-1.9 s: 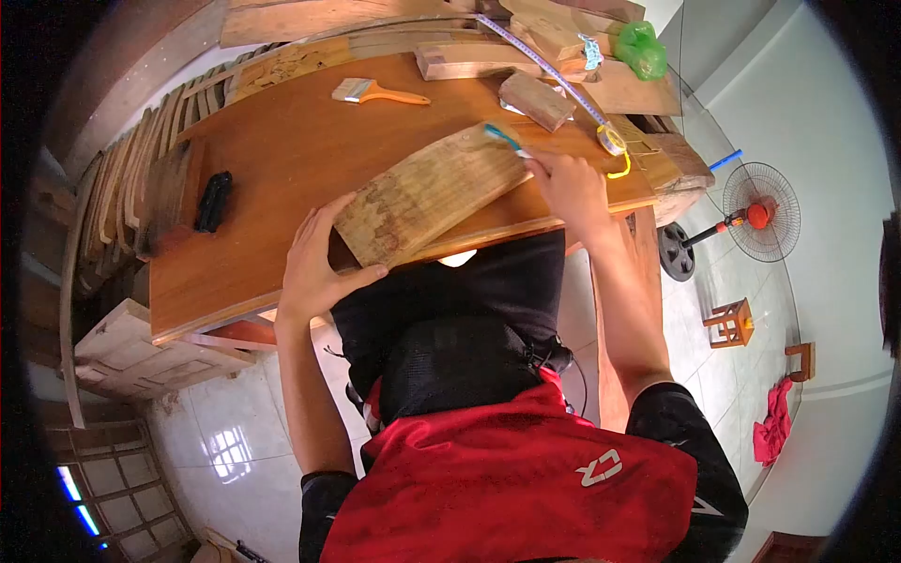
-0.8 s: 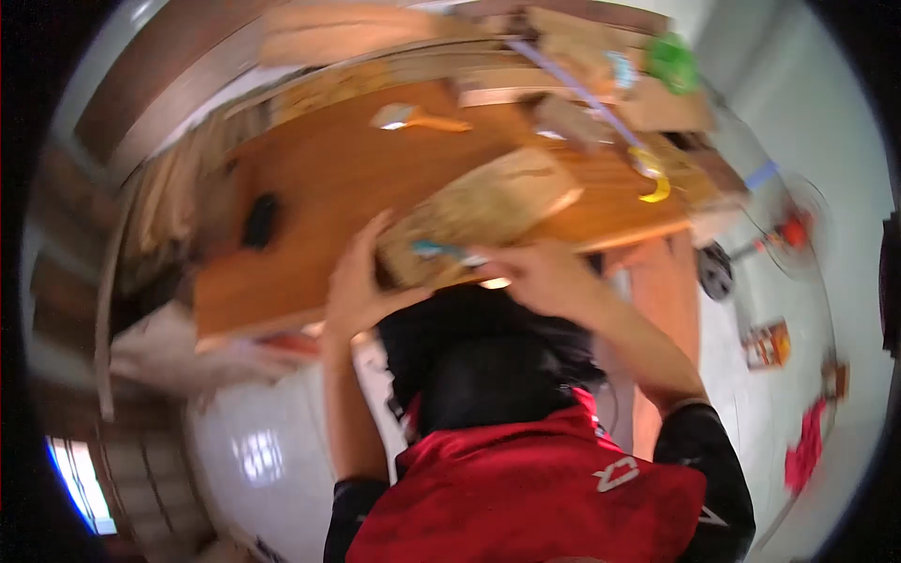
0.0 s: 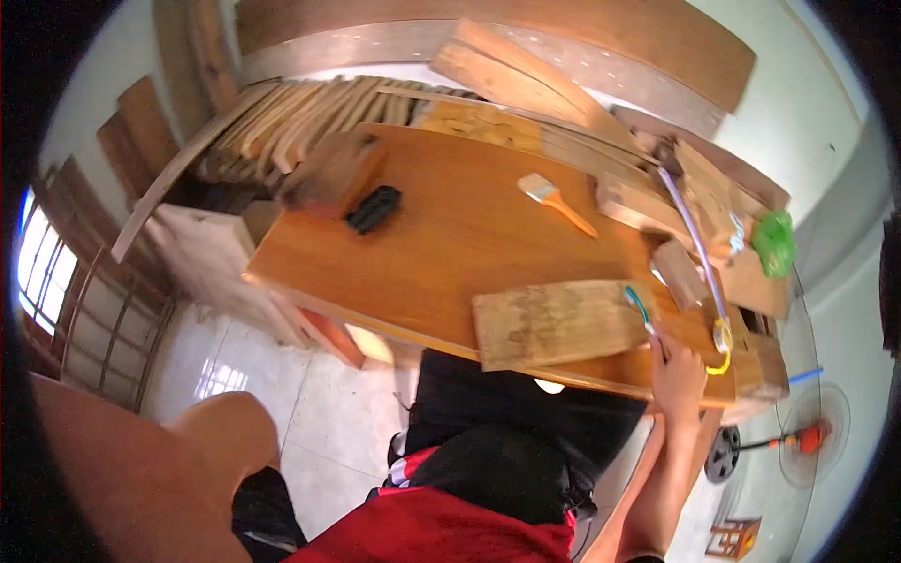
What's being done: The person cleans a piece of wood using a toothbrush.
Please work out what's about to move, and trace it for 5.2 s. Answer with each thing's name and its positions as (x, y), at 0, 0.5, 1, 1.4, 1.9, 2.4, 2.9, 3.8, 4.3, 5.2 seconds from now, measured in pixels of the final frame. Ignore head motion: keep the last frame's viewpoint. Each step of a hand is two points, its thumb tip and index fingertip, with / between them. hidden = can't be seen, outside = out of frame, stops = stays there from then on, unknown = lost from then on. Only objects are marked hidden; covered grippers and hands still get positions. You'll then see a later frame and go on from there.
teal and white toothbrush: (643, 315) (590, 336) (638, 312) (587, 330) (634, 312) (590, 324) (545, 342) (644, 311) (640, 314) (610, 313)
short stained wooden plank: (560, 322) (592, 330) (578, 326) (582, 326) (576, 326) (576, 325) (571, 323) (569, 325) (570, 323) (589, 323)
left hand: (416, 561)/outside (521, 373)/(508, 261) (508, 377)/(495, 291) (513, 364)/(498, 280) (508, 368)/(496, 284) (503, 327)/(501, 278) (496, 300)/(501, 287) (507, 331)/(501, 287) (505, 322)/(501, 284) (540, 359)/(531, 274)
right hand: (644, 346)/(646, 334) (612, 371)/(609, 347) (632, 344)/(631, 337) (598, 361)/(595, 348) (637, 329)/(636, 326) (611, 346)/(606, 339) (570, 369)/(563, 352) (646, 335)/(649, 316) (644, 340)/(645, 326) (614, 341)/(615, 324)

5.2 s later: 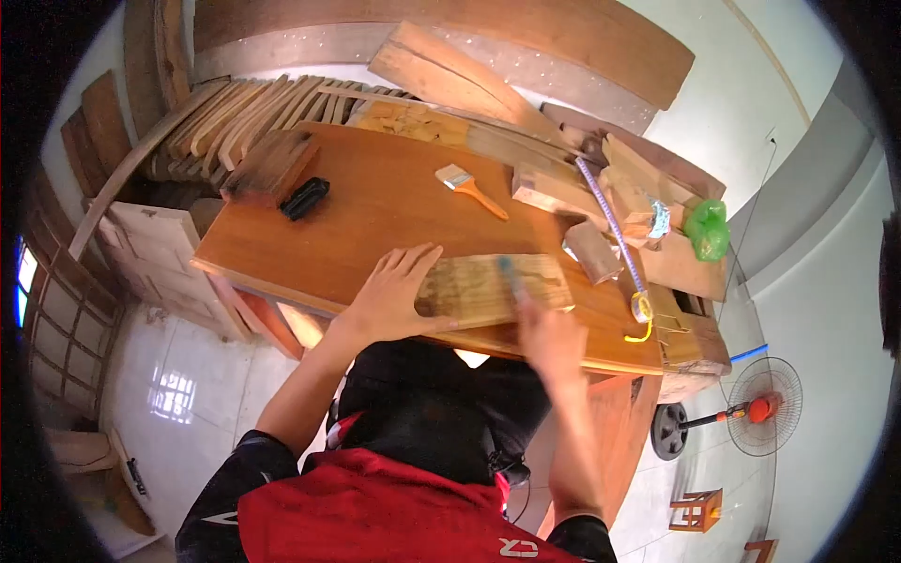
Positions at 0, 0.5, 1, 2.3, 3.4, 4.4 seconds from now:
teal and white toothbrush: (514, 281) (469, 303) (529, 282) (496, 290) (558, 281) (518, 318)
right hand: (519, 306)/(521, 292) (490, 328)/(485, 308) (535, 306)/(539, 299) (513, 313)/(509, 293) (561, 307)/(560, 293) (542, 337)/(542, 320)

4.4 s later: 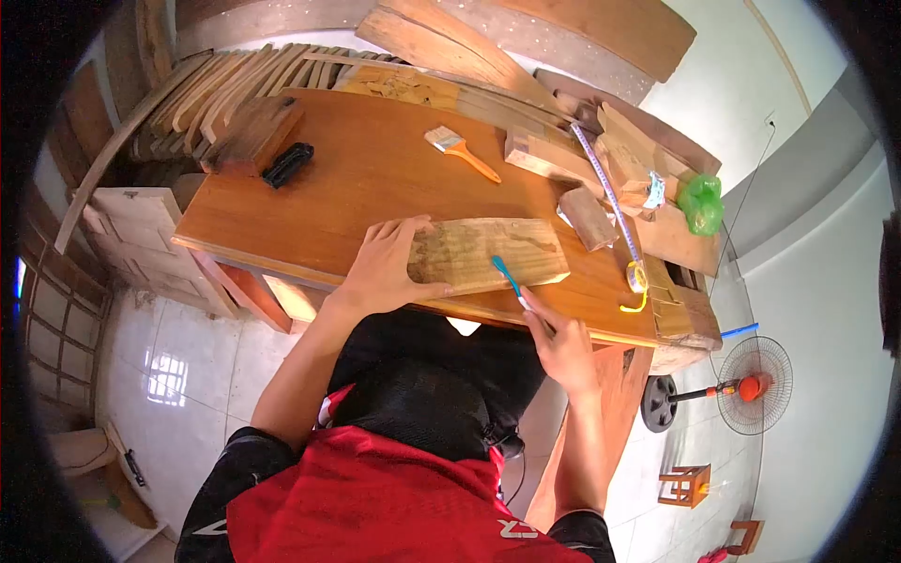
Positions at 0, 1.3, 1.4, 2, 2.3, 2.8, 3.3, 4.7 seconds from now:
teal and white toothbrush: (512, 284) (566, 287) (528, 289) (571, 283) (570, 283) (538, 290) (520, 292) (546, 246)
right hand: (537, 305)/(537, 287) (559, 316)/(565, 295) (535, 323)/(540, 299) (572, 309)/(578, 291) (561, 314)/(565, 297) (547, 324)/(551, 302) (529, 326)/(532, 302) (555, 264)/(555, 259)

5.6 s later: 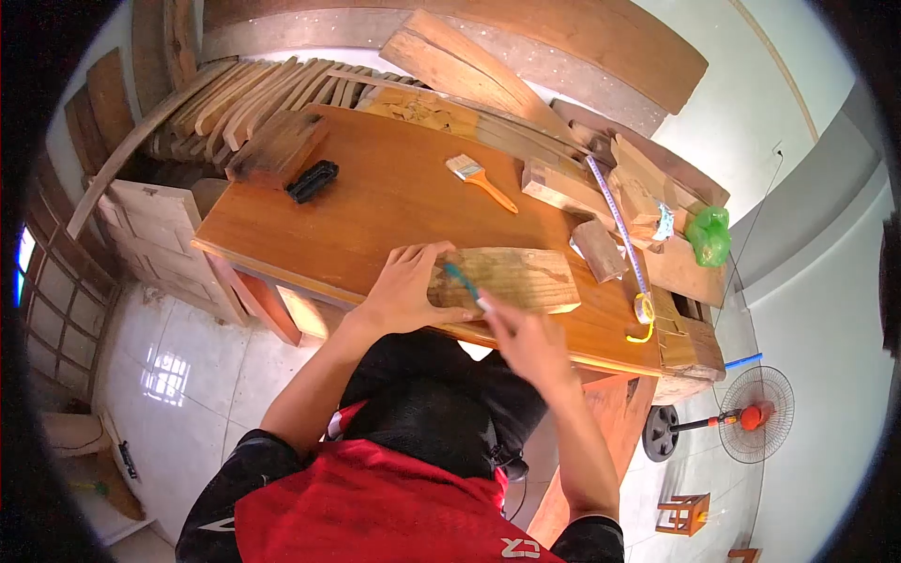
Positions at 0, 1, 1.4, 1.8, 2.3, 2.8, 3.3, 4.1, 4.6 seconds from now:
teal and white toothbrush: (470, 289) (413, 293) (420, 302) (463, 270) (438, 292) (480, 274) (435, 305) (479, 276) (425, 316)
short stained wooden plank: (504, 281) (488, 281) stops
left hand: (461, 315)/(445, 241) (415, 325)/(402, 243) (415, 328)/(405, 247) (414, 328)/(404, 248) (416, 327)/(406, 247) (415, 327)/(406, 248) (413, 322)/(405, 247) (416, 321)/(405, 238) (416, 325)/(408, 239)
right hand: (490, 316)/(487, 296) (436, 312)/(432, 294) (445, 319)/(445, 307) (477, 296)/(476, 280) (458, 322)/(459, 300) (489, 301)/(493, 287) (454, 330)/(455, 317) (482, 306)/(484, 290) (447, 338)/(447, 319)

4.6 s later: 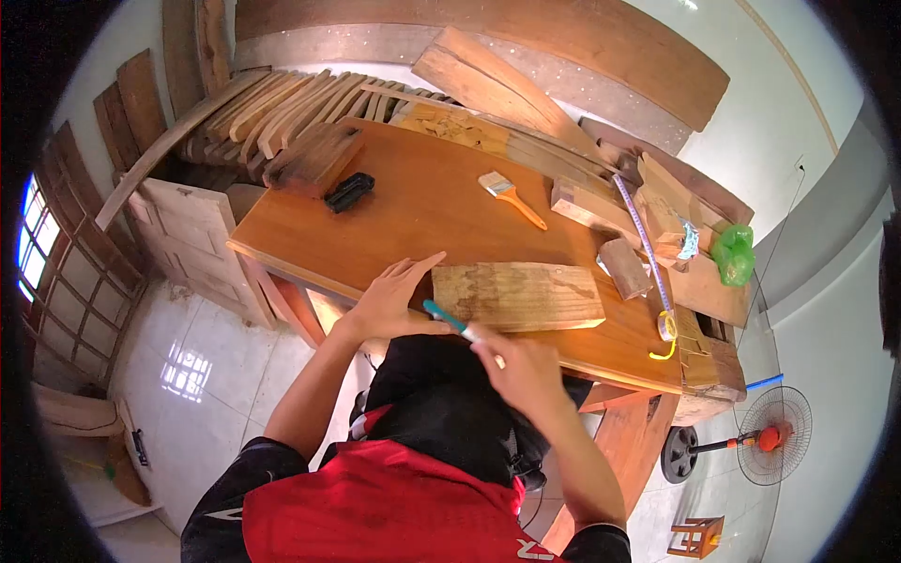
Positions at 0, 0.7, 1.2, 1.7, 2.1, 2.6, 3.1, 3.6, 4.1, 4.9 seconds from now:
teal and white toothbrush: (456, 325) (526, 289) (504, 317) (528, 331) (536, 328) (460, 318) (495, 307) (517, 289) (460, 320) (505, 296)
right hand: (476, 347)/(476, 329) (534, 314)/(538, 300) (518, 346)/(522, 328) (535, 363)/(543, 346) (542, 356)/(550, 344) (476, 335)/(475, 323) (511, 329)/(513, 318) (528, 310)/(529, 298) (487, 338)/(488, 322) (518, 319)/(521, 310)

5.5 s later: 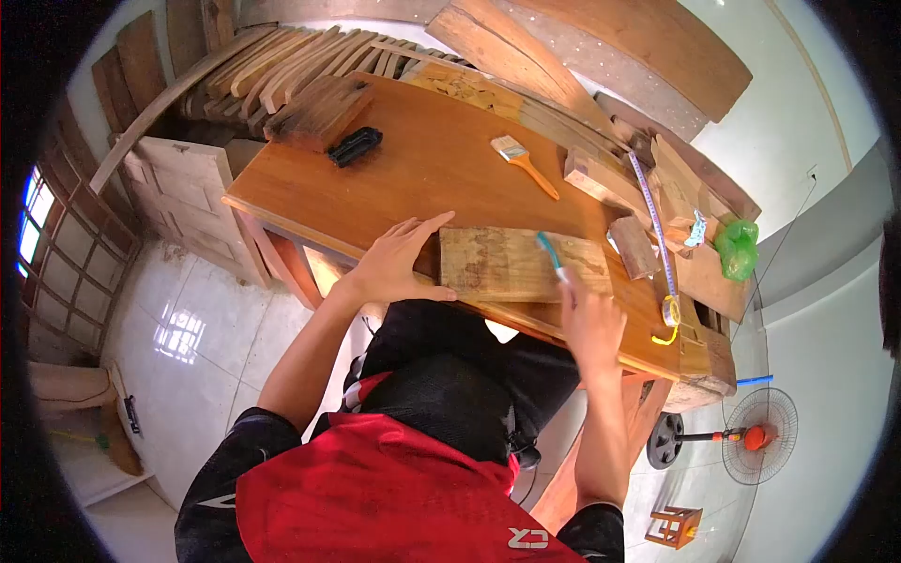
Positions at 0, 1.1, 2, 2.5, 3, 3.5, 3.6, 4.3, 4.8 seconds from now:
teal and white toothbrush: (555, 260) (530, 273) (540, 277) (514, 301) (503, 283) (547, 289) (512, 304) (584, 311) (607, 320)
right hand: (553, 293)/(558, 280) (538, 300)/(543, 287) (545, 306)/(547, 301) (528, 328)/(528, 319) (509, 312)/(512, 298) (552, 318)/(560, 303) (521, 338)/(529, 322) (589, 338)/(599, 323) (600, 345)/(609, 332)

